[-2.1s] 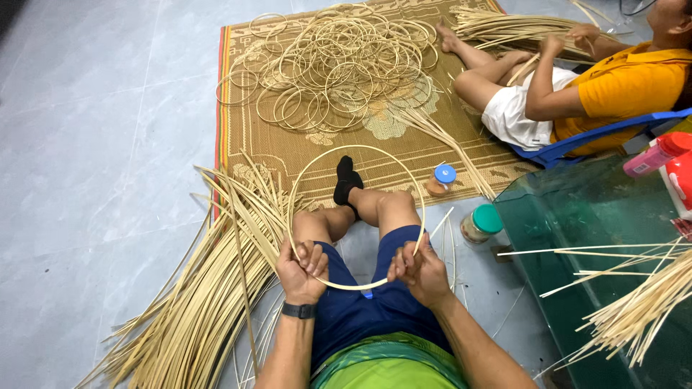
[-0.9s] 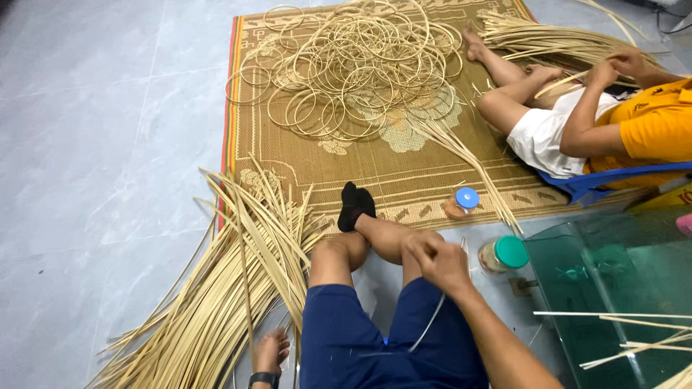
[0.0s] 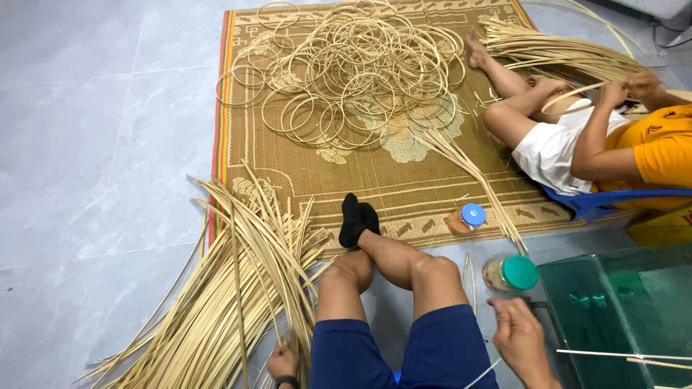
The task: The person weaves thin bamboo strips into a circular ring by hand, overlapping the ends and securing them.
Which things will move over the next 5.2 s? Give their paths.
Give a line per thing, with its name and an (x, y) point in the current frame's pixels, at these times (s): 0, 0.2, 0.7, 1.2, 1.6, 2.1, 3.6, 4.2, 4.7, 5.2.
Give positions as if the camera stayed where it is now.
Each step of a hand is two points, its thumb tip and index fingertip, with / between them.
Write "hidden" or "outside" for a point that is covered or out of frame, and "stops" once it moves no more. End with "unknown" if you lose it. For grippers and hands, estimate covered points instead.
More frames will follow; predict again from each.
flat bamboo strip: (267, 297) (244, 283) (357, 304) (487, 340) (491, 352) outside outside outside (399, 290) (414, 252)
thin binding strip: (500, 359) (484, 321) (510, 331) (622, 324) outside (678, 323) outside outside (430, 348) (442, 322)
left hand: (283, 320)/(277, 323) (270, 336)/(279, 339) (278, 385)/(276, 380) outside (196, 365)/(196, 353) (159, 359)/(179, 358) (387, 349)/(380, 362) (387, 365)/(387, 377) (363, 321)/(377, 321) (386, 308)/(400, 297)
right hand: (500, 303)/(493, 302) (472, 306)/(471, 305) (548, 272)/(515, 257) outside (691, 303)/outside (621, 281)/(627, 265) (431, 386)/(399, 383) outside (435, 352)/(433, 350) (447, 330)/(447, 320)

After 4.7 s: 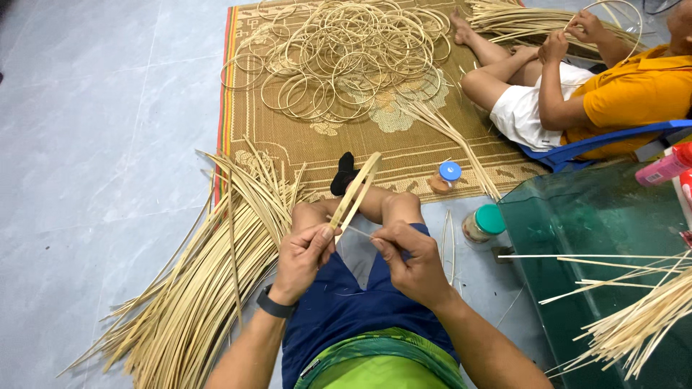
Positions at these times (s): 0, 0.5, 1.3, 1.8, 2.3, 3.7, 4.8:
flat bamboo strip: (353, 200) (360, 165) (375, 168) (369, 171) (395, 194) (370, 215) (342, 227)
thin binding strip: (373, 238) (384, 219) (386, 215) (380, 218) (390, 222) (335, 228) (309, 245)
left hand: (327, 230)/(341, 234) (340, 211)/(353, 206) (351, 212)/(361, 207) (355, 216)/(364, 209) (368, 230)/(376, 235) (350, 243)/(358, 239) (355, 264)/(358, 265)
right hand: (377, 240)/(376, 239) (388, 225)/(388, 219) (388, 217)/(389, 217) (382, 220)/(383, 220) (381, 217)/(381, 213) (364, 224)/(358, 229) (358, 258)/(357, 241)

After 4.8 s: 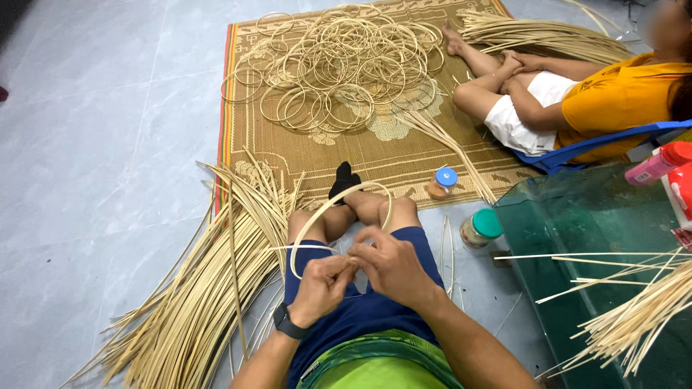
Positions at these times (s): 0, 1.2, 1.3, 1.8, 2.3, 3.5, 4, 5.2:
flat bamboo strip: (341, 230) (340, 232) (342, 232) (336, 228) (366, 319) (329, 310) (333, 215) (416, 263)
thin binding strip: (308, 247) (342, 252) (352, 230) (351, 225) (332, 239) (306, 239) (293, 214) (354, 216)
left hand: (353, 267)/(357, 267) (329, 257)/(325, 241) (322, 251)/(319, 243) (313, 272)/(317, 271) (334, 268)/(338, 265) (338, 255)/(335, 275) (286, 210)/(284, 210) (361, 232)/(355, 237)
right hand: (356, 259)/(355, 243) (342, 257)/(339, 257) (340, 241)/(334, 242) (326, 265)/(324, 265) (335, 267)/(336, 258) (347, 259)/(350, 256) (454, 217)/(432, 218) (360, 197)/(359, 199)

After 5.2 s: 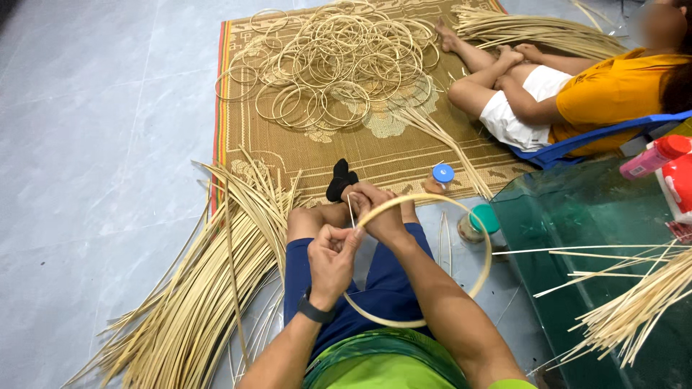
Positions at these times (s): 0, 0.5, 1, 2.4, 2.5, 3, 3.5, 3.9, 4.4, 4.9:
flat bamboo strip: (414, 260) (377, 267) (384, 274) (373, 258) (371, 255) (362, 213) (345, 237) (322, 239) (299, 242) (279, 243)
thin binding strip: (351, 214) (360, 246) (379, 214) hidden hidden hidden hidden hidden hidden hidden
left hand: (359, 230)/(353, 235) (340, 229)/(344, 234) (342, 202)/(357, 225) (312, 223)/(315, 246) (304, 226)/(312, 246) (291, 205)/(301, 214) (277, 219)/(288, 227) (270, 270)/(263, 273) (296, 251)/(277, 264) (296, 266)/(292, 273)
right hand: (357, 196)/(356, 197) (362, 259)/(369, 267) (353, 239)/(365, 222) (404, 201)/(413, 216) (413, 205)/(411, 222) (425, 175)/(410, 184) (392, 188)/(384, 191) (396, 164)/(390, 173) (400, 237)/(404, 234) (401, 239)/(404, 236)

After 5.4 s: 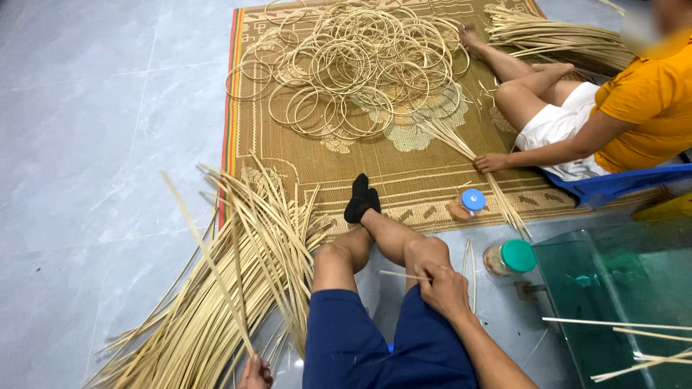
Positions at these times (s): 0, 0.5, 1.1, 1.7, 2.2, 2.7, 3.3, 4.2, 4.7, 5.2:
flat bamboo strip: (212, 268) (467, 273) (450, 313) (398, 354) (395, 360) (368, 329) (371, 331) (412, 193) (423, 204) (416, 203)
thin binding strip: (416, 278) (607, 260) outside (523, 242) (505, 267) (364, 336) (378, 347) (452, 269) (433, 268) (428, 269)
left hand: (253, 330)/(258, 322) (269, 368)/(266, 365) (184, 358)/(188, 354) (219, 286)/(218, 305) (304, 282)/(308, 296) (383, 294)/(376, 309) (384, 327)/(381, 339) (387, 262)/(399, 246) (388, 259)/(399, 250) (393, 264)/(405, 245)
right hand: (420, 271)/(422, 269) (609, 242)/(580, 215) (649, 255)/outside (506, 253)/(511, 237) (459, 286)/(463, 271) (411, 319)/(381, 315) (404, 343)/(396, 334) (457, 277)/(449, 267) (442, 273)/(444, 271) (435, 275)/(438, 275)

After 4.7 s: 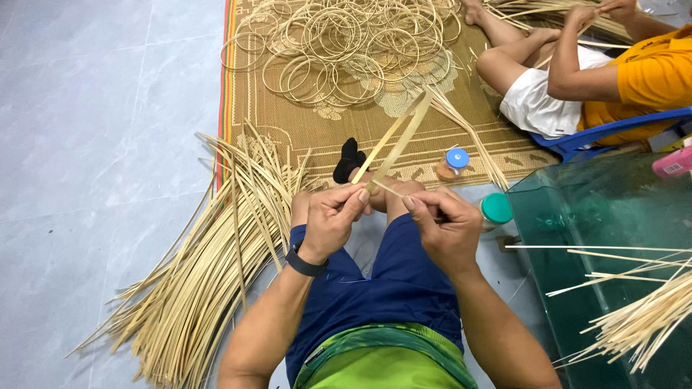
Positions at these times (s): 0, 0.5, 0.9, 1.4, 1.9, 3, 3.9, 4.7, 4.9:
flat bamboo strip: (391, 140) (385, 140) (401, 164) (376, 194) (387, 190) (404, 207) (377, 183) (390, 184) (404, 219)
thin binding strip: (400, 196) (397, 198) (396, 205) (372, 210) (383, 236) (390, 239) (372, 246) (374, 236) (370, 222)
left hand: (364, 194)/(374, 188) (367, 197)/(379, 182) (369, 204)/(379, 200) (376, 228)/(384, 226) (364, 220)/(373, 224) (368, 234)/(374, 245) (360, 235)/(364, 240) (373, 240)/(382, 227) (372, 230)/(376, 216)
right hand: (408, 199)/(410, 199) (403, 203)/(406, 204) (404, 206)/(408, 203) (405, 219)/(412, 208) (397, 264)/(395, 265) (400, 236)/(396, 242) (375, 276)/(374, 273) (381, 256)/(378, 249) (377, 230)/(369, 232)

